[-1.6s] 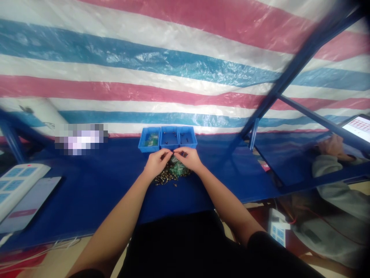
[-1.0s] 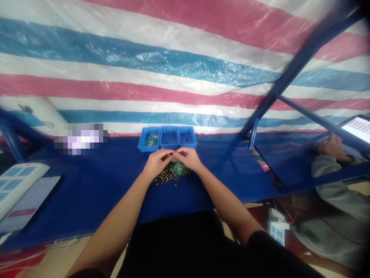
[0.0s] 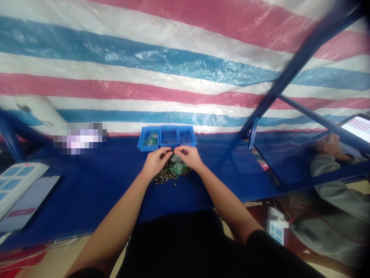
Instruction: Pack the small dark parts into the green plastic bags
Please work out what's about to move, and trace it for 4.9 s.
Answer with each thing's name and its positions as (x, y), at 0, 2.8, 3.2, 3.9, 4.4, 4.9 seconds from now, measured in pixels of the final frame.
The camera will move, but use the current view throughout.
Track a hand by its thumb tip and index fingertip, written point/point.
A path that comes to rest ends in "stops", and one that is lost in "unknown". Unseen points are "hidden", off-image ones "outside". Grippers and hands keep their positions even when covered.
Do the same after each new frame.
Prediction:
small green plastic bag: hidden (177, 158) (177, 157) (176, 157) (176, 153) (172, 151)
left hand: (171, 154)/(171, 150) (171, 158)/(173, 156) (171, 158)/(173, 158) (171, 158)/(173, 157) (171, 157)/(172, 146) (167, 150)/(167, 151)

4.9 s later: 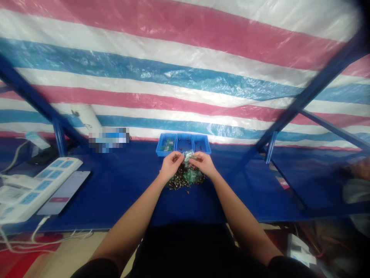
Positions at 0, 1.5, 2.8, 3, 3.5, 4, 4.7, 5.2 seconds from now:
right hand: (190, 161)/(192, 158) (196, 153)/(192, 156) (193, 156)/(192, 156) (194, 155)/(194, 157) (192, 158)/(193, 160) stops

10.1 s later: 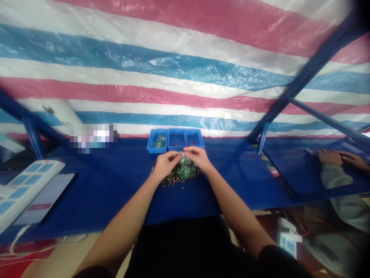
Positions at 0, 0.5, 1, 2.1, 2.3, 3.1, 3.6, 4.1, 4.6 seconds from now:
left hand: (181, 157)/(181, 155) (178, 153)/(178, 153) (177, 152)/(178, 152) (180, 154)/(178, 155) (179, 153)/(177, 153) (175, 151)/(177, 151) (177, 153)/(175, 150) (177, 153)/(176, 151) (177, 153)/(177, 153)

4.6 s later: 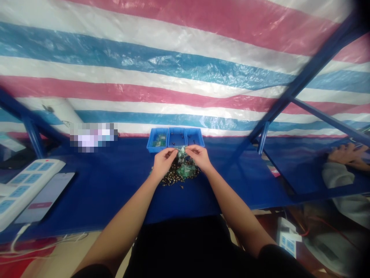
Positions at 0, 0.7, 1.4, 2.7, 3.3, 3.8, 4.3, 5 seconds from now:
small green plastic bag: (182, 151) (180, 152) (158, 138) stops
left hand: (177, 153)/(177, 153) (178, 153)/(177, 152) (158, 143)/(155, 138) (175, 158)/(174, 159) (182, 159)/(181, 153) (181, 158)/(178, 158) (181, 157)/(180, 154) (179, 157)/(180, 154)
right hand: (186, 151)/(186, 149) (185, 153)/(185, 151) (187, 149)/(185, 150) (184, 157)/(181, 156) (182, 156)/(181, 154) (183, 156)/(181, 155) (186, 153)/(185, 152) (184, 156)/(183, 153)

